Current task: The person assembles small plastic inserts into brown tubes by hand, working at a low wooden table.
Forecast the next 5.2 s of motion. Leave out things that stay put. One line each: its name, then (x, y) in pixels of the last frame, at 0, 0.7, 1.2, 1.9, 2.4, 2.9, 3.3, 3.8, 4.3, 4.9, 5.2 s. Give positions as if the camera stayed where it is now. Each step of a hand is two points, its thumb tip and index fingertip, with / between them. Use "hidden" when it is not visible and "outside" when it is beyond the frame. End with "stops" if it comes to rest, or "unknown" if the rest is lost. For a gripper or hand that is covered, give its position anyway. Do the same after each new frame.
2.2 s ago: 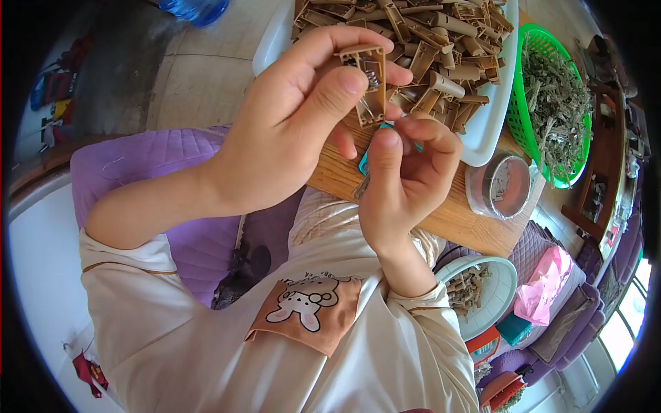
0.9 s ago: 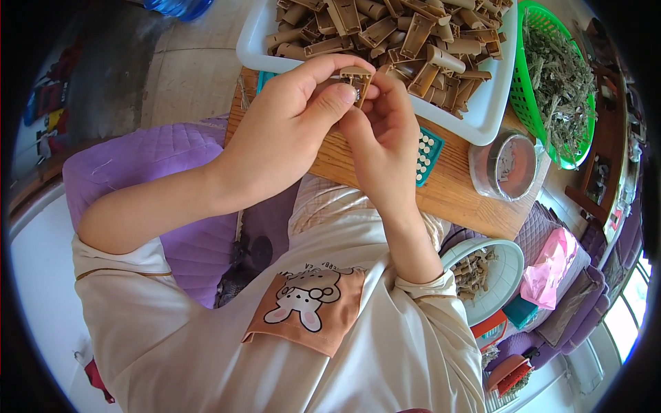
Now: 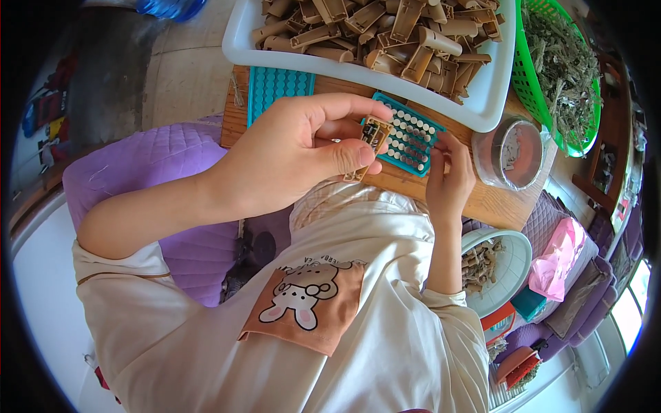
brown plastic tube half with LED insert: (369, 145) (365, 134) (368, 131) (361, 142) (366, 153) (366, 161) (362, 160) (362, 167) (370, 169) (357, 177) (358, 176)
silver button battery: hidden hidden (380, 128) (359, 149) (364, 159) hidden hidden hidden hidden hidden hidden
silver button battery: hidden hidden hidden hidden (420, 158) (373, 168) hidden hidden hidden hidden hidden
left hand: (378, 153)/(386, 117) (370, 150)/(384, 116) (371, 143)/(385, 112) (355, 153)/(377, 142) (355, 166)/(379, 152) (347, 178)/(372, 155) (352, 172)/(372, 164) (358, 175)/(380, 169) (360, 184)/(380, 164) (345, 189)/(364, 167) (368, 191)/(377, 183)
right hand: (438, 151)/(440, 136) (384, 165)/(376, 139) (384, 135)/(402, 125) (435, 158)/(444, 140) (423, 163)/(437, 153) (372, 173)/(394, 176) (400, 174)/(416, 166) (426, 172)/(430, 161) (376, 176)/(393, 170) (370, 183)/(377, 147) (374, 181)/(375, 137)

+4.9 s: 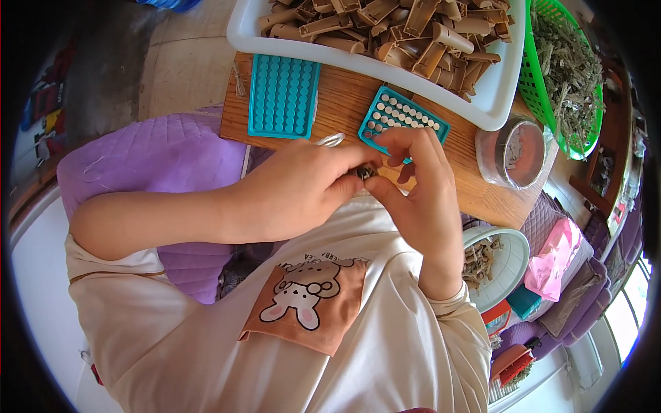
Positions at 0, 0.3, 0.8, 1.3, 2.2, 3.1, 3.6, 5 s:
brown plastic tube half with LED insert: (365, 172) (365, 171) (364, 190) (368, 171) (377, 119) (382, 75) (389, 87) (331, 73)
brown plastic tube cover half: hidden hidden hidden hidden hidden (402, 103) (413, 102) (339, 74)
teal tray of button batteries: (403, 123) (403, 123) (398, 129) (389, 132) (400, 141) stops
left hand: (352, 184)/(371, 162) (377, 187)/(384, 179) (369, 207)/(375, 195) unknown
right hand: (377, 179)/(386, 142) (381, 176)/(384, 132) (422, 125)/(418, 107) (411, 112)/(406, 97) (404, 155)/(402, 143) (399, 131)/(419, 98) (384, 133)/(403, 106) (532, 142)/(534, 131)

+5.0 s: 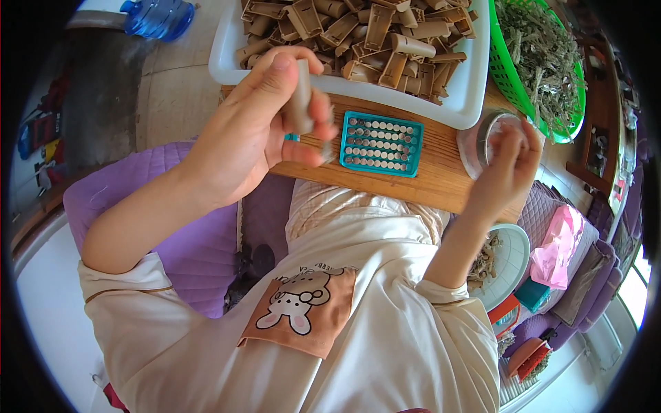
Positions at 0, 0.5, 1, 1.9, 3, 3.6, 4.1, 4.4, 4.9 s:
brown plastic tube half with LED insert: (297, 97) (340, 138) (328, 134) (334, 139) (332, 142) (328, 147) (356, 140) (393, 185) hidden
brown plastic tube cover half: (305, 97) (348, 143) (336, 138) (342, 141) (340, 143) (335, 150) (364, 148) (401, 190) hidden
small translucent pull tab: hidden hidden hidden (511, 148) (357, 122) (369, 141) (382, 165) hidden hidden
left hand: (278, 48)/(316, 63) (349, 138)/(364, 127) (334, 126)/(353, 117) (331, 112)/(354, 124) (329, 114)/(350, 134) (329, 126)/(345, 143) (349, 171)/(371, 113) (359, 207)/(393, 146) (342, 179)/(365, 138)
right hand: (510, 133)/(512, 122) (498, 132)/(499, 135) (489, 130)/(491, 126) (517, 150)/(515, 142) (363, 128)/(369, 122) (347, 133)/(350, 129) (377, 169)/(354, 133) (409, 223)/(395, 200) (493, 246)/(496, 251)

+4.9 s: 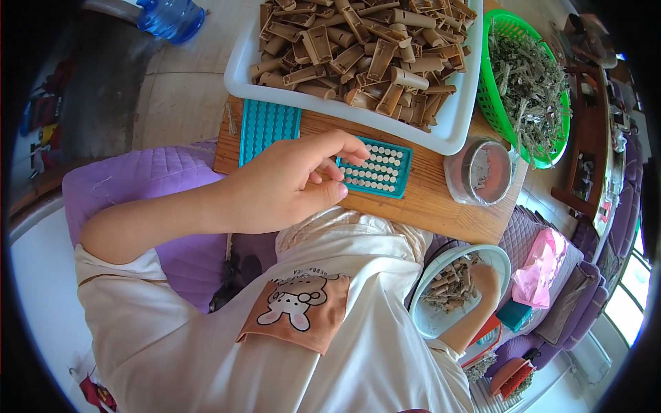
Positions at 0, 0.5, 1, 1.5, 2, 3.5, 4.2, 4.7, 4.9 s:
brown plastic tube half: hidden hidden hidden hidden (422, 66) (319, 114) (313, 130) (306, 138) (305, 138)
LED wire string with circuit insert: hidden hidden hidden hidden hidden (562, 112) (611, 95) hidden (626, 107)
left hand: (339, 193)/(360, 158) (338, 178)/(353, 152) (341, 144)/(347, 128) (342, 152)/(350, 134) (335, 116)/(347, 115) (314, 91)/(328, 88) (313, 119)/(330, 112) (311, 144)/(327, 140) (311, 146)/(326, 142)
right hand: (474, 263)/(477, 268) (396, 36)/(414, 28) (373, 43)/(385, 32) (387, 39)/(389, 32) (435, 53)/(435, 44) (559, 108)/(568, 113) (618, 106)/(616, 91) unknown

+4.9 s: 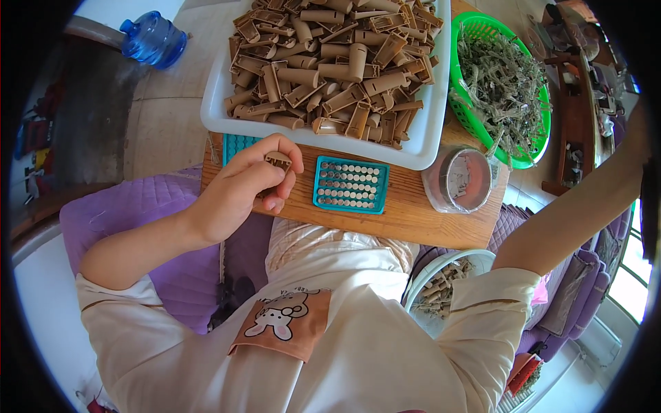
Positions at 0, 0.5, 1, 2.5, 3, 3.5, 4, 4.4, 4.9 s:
brown plastic tube half: (276, 168) (269, 193) (279, 199) (299, 176) (282, 155) (279, 141) (307, 155) (309, 184) (315, 203)
LED wire string with circuit insert: (607, 101) (499, 137) (322, 204) (312, 192) (283, 150) (278, 137) (298, 158) (311, 169) (318, 187)
left hand: (281, 176)/(296, 171) (308, 214)/(313, 177) (308, 219)/(315, 196) (297, 205)/(323, 150) (280, 158)/(302, 113) (265, 118)/(291, 105) (301, 170)/(315, 139) (314, 180)/(328, 163) (323, 198)/(339, 184)

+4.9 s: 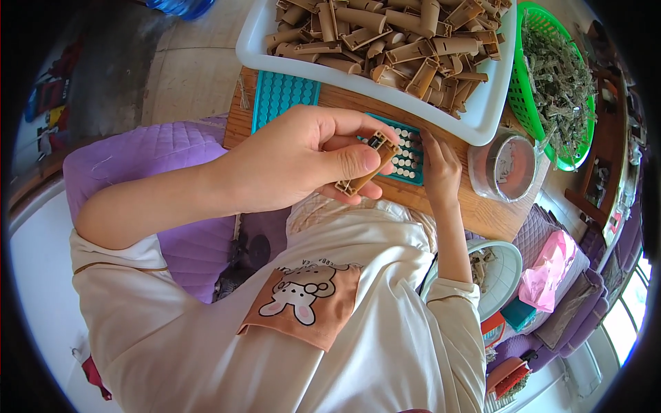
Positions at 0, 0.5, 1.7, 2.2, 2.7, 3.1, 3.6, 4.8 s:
brown plastic tube half: (370, 162) (384, 151) (376, 170) (376, 166) (376, 167) (365, 162) (366, 182) (358, 174)
LED wire string with circuit insert: (376, 142) (376, 152) (369, 165) (370, 162) (372, 168) (361, 157) (362, 178) (357, 174)
silver button battery: hidden hidden hidden hidden (380, 177) (366, 167) hidden hidden
left hand: (386, 157)/(398, 144) (383, 175)/(396, 140) (367, 180)/(392, 170) (370, 179)/(387, 167) (367, 185)/(387, 165) (363, 170)/(378, 167) (363, 189)/(375, 189) (348, 185)/(365, 168)
right hand: (429, 149)/(426, 133) (400, 185)/(405, 166) (439, 152)/(440, 138) (423, 168)/(431, 160) (380, 178)/(399, 179) (433, 180)/(442, 176) (421, 161)/(423, 151) (370, 185)/(381, 170)

